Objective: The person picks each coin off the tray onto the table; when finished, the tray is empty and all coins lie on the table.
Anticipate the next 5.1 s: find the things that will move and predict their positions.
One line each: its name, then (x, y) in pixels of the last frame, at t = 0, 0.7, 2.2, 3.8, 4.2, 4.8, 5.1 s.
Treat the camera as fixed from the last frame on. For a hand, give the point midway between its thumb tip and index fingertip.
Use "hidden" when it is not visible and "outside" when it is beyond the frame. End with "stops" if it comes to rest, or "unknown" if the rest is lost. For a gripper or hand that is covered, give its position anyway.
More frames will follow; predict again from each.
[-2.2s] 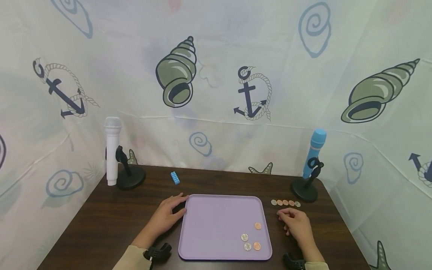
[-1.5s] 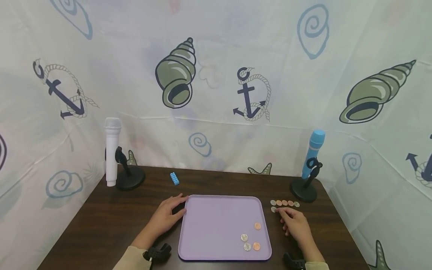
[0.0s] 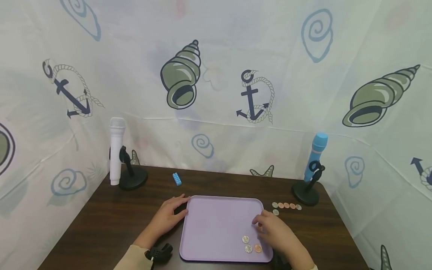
copper coin: (259, 229) (258, 232) (283, 214) stops
right hand: (250, 231) (254, 232) (277, 212) (274, 202) unknown

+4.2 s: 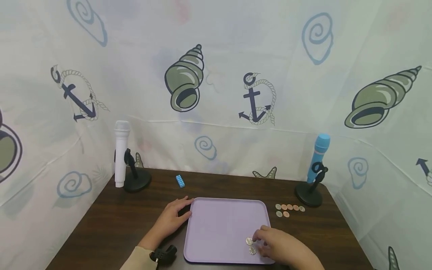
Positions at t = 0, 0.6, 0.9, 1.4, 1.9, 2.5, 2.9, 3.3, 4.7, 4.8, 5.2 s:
copper coin: hidden hidden hidden (261, 251) (281, 219) (295, 220) (294, 220) (293, 219) stops

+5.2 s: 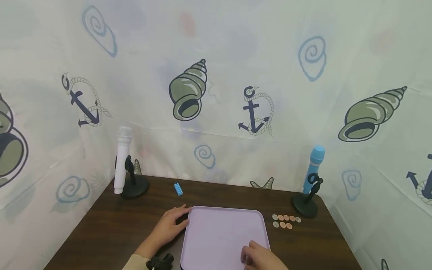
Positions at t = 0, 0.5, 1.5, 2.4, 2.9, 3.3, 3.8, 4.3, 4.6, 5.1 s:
silver coin: (249, 260) (249, 260) (251, 257) (247, 259) (257, 250) (292, 232) (301, 231) (299, 231) (298, 231) (295, 225)
right hand: (239, 263) (243, 262) (244, 258) (242, 259) (253, 246) (286, 229) (298, 230) (293, 231) (293, 231) (291, 228)

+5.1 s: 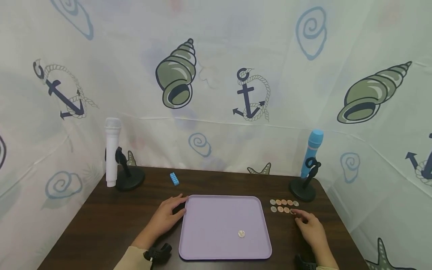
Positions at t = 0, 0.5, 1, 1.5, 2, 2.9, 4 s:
silver coin: (242, 233) (242, 233) (242, 233) (242, 233) (245, 235) (309, 206) (299, 211)
right hand: (288, 214) (292, 212) (279, 208) (234, 237) (239, 236) (303, 204) (294, 211)

